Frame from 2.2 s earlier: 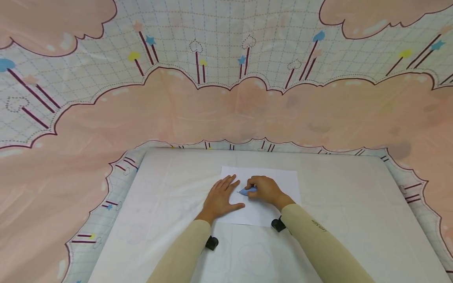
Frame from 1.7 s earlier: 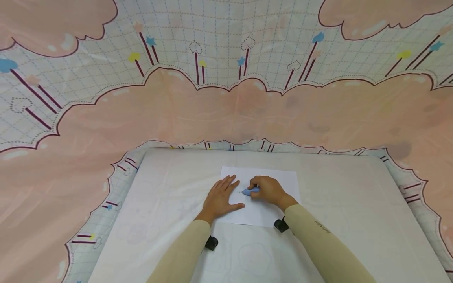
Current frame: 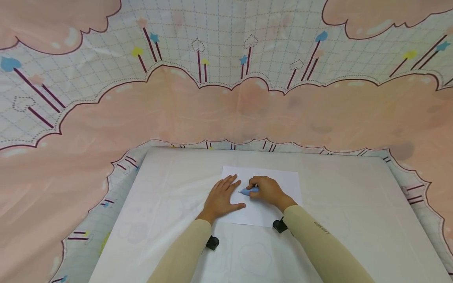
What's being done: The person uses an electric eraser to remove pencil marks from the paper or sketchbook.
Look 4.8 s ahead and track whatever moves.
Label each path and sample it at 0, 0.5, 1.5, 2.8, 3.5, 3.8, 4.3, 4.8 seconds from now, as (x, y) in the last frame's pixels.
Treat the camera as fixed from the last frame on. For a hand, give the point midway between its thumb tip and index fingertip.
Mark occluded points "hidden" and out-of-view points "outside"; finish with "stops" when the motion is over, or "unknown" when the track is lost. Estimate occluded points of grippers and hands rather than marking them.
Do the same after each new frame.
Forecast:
light blue electric eraser: (250, 191) (256, 191) (253, 191) (293, 185) (317, 193) stops
right hand: (244, 193) (250, 193) (247, 192) (286, 184) (310, 192) stops

